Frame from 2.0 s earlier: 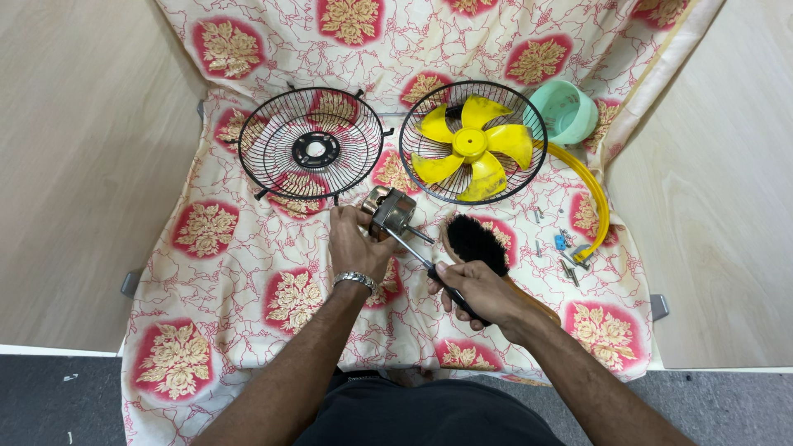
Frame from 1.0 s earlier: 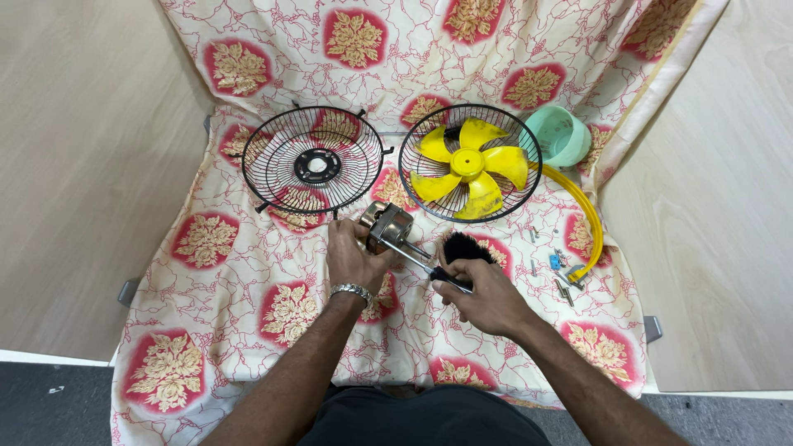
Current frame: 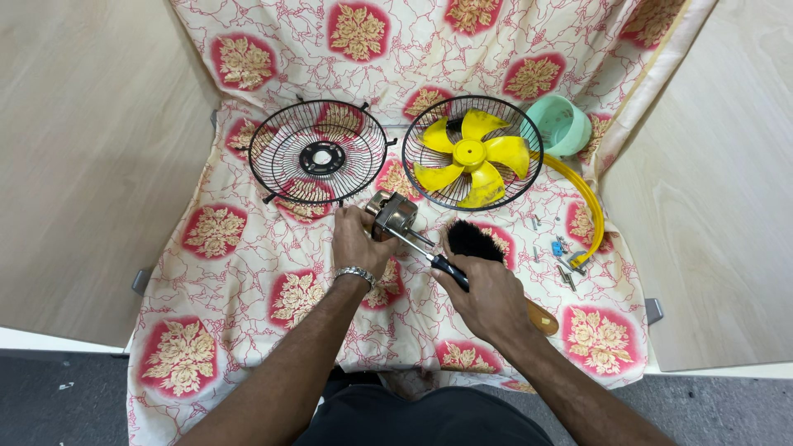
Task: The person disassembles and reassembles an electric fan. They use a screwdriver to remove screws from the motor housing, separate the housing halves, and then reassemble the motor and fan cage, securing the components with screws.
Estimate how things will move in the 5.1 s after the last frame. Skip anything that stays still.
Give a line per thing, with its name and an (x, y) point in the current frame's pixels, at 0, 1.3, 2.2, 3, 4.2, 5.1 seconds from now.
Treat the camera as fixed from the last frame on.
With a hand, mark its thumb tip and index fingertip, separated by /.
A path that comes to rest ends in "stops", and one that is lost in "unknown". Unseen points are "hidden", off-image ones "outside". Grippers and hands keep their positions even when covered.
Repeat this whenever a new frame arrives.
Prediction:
black-handled screwdriver: (439, 261) (428, 259) (429, 254) (418, 258) (504, 248) (446, 242)
left hand: (396, 241)/(371, 224) (395, 244)/(366, 224) (393, 237)/(363, 218) (386, 236)/(358, 219) (398, 234)/(370, 196) (395, 239)/(361, 219)
right hand: (432, 276)/(447, 273) (421, 260)/(439, 284) (428, 263)/(441, 264) (420, 262)/(424, 288) (507, 247)/(498, 269) (447, 267)/(460, 249)

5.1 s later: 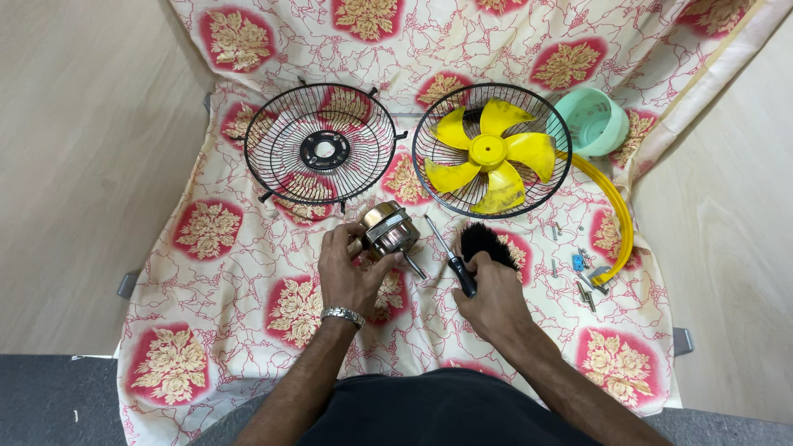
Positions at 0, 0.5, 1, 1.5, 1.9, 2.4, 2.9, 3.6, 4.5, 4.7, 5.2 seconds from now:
metal fan motor: (388, 229) (391, 228) (388, 230) (389, 231) (391, 233) (391, 232) (396, 236) (405, 249) stops
small silver screw: (559, 229) (559, 229) (559, 229) (559, 229) (559, 229) (560, 231) (535, 219) (497, 210) (419, 231) stops
left hand: (399, 257)/(363, 233) (376, 243)/(360, 225) (363, 235)/(362, 220) (402, 243)/(369, 216) (391, 246)/(379, 208) (412, 266)/(368, 217) (391, 273)/(387, 210) (394, 278)/(406, 216) (414, 275)/(397, 230) stops
right hand: (455, 288)/(471, 268) (449, 292)/(473, 274) (553, 244)/(561, 249) (587, 241)/(593, 236) (580, 233)/(584, 228) (562, 237)/(565, 231) (545, 217)/(542, 217) (507, 218)/(502, 207) (422, 237)/(421, 231) (423, 238)/(421, 232) (429, 241)/(427, 233)

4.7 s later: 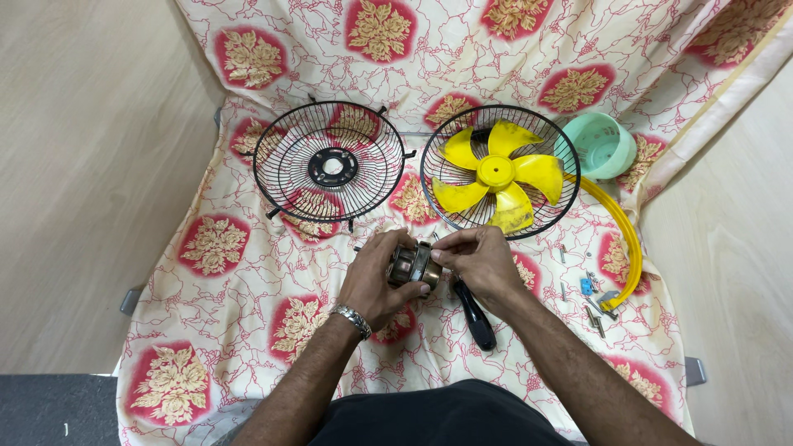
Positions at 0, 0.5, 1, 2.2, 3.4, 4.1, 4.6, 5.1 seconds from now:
right hand: (435, 257)/(433, 250) (441, 260)/(439, 251) (442, 259)/(440, 254) (444, 252)/(441, 248) (449, 252)/(440, 247) (507, 242)/(508, 236) (594, 265)/(594, 257) (583, 259)/(582, 252)

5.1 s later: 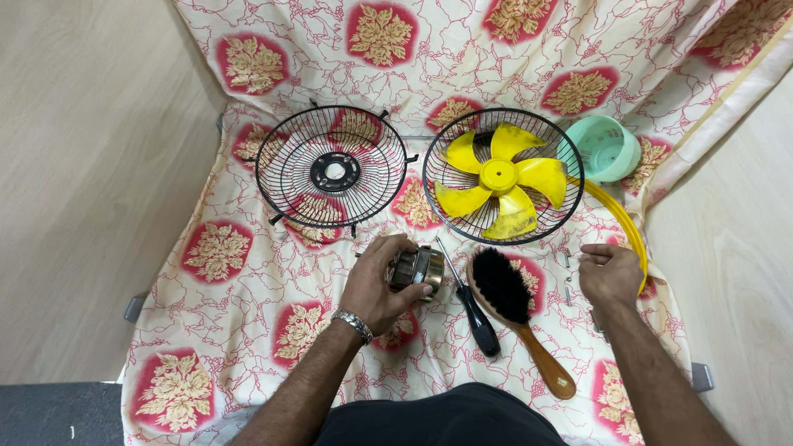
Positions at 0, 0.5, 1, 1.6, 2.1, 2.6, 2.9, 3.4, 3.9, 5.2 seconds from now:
right hand: (584, 259)/(583, 252) (443, 256)/(448, 250) (437, 257)/(438, 252) (435, 255)/(435, 257) (438, 243)/(438, 249) (441, 247)/(437, 250) (443, 249)/(439, 250) (447, 247)/(442, 249) (443, 262)/(436, 256) (448, 266)/(439, 261)

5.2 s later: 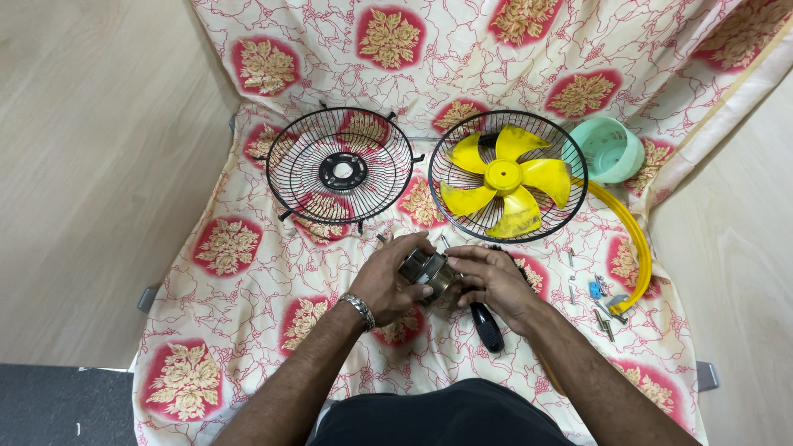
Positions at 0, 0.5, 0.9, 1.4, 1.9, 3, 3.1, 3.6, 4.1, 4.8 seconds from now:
left hand: (429, 295)/(430, 251) (421, 296)/(439, 263) (417, 297)/(440, 266) (421, 298)/(440, 265) (421, 299)/(440, 266) (421, 298)/(439, 265) (421, 299)/(436, 263) (420, 295)/(428, 255) (418, 293)/(431, 253) (435, 297)/(434, 251)
right hand: (454, 262)/(445, 257) (456, 273)/(451, 272) (459, 274)/(452, 271) (457, 275)/(448, 278) (444, 288)/(454, 277) (447, 278)/(449, 272) (448, 274)/(448, 268) (446, 267)/(446, 259) (448, 265)/(446, 265) (448, 269)/(443, 271)

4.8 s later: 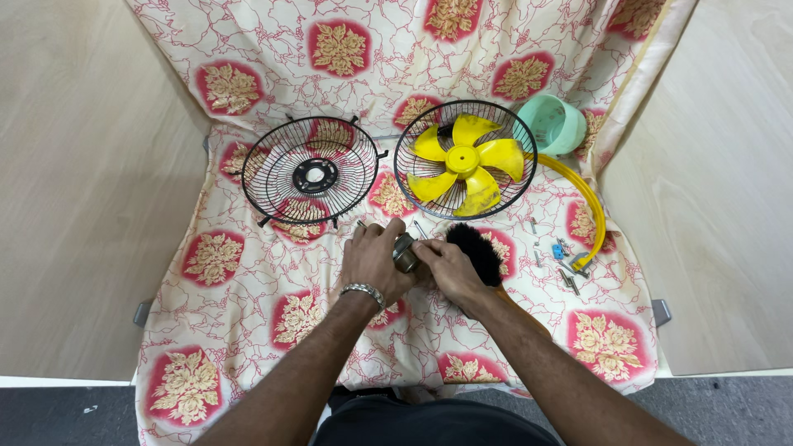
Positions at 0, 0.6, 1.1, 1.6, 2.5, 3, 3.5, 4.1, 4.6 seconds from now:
metal fan motor: (404, 251) (369, 250) (367, 231) stops
black-handled screwdriver: (419, 229) (445, 271) (452, 258) (453, 254) (433, 275) (424, 272) stops
left hand: (410, 275)/(403, 233) (366, 269)/(383, 241) (366, 254)/(352, 247) (368, 254)/(355, 245) (356, 253)/(356, 243) (377, 260)/(355, 245) (362, 250)/(350, 249) stops
right hand: (419, 248)/(416, 252) (443, 303)/(456, 276) (465, 263)/(457, 264) (454, 265)/(455, 269) (437, 288)/(434, 280) (427, 285)/(428, 276) (433, 283)/(432, 273) stops

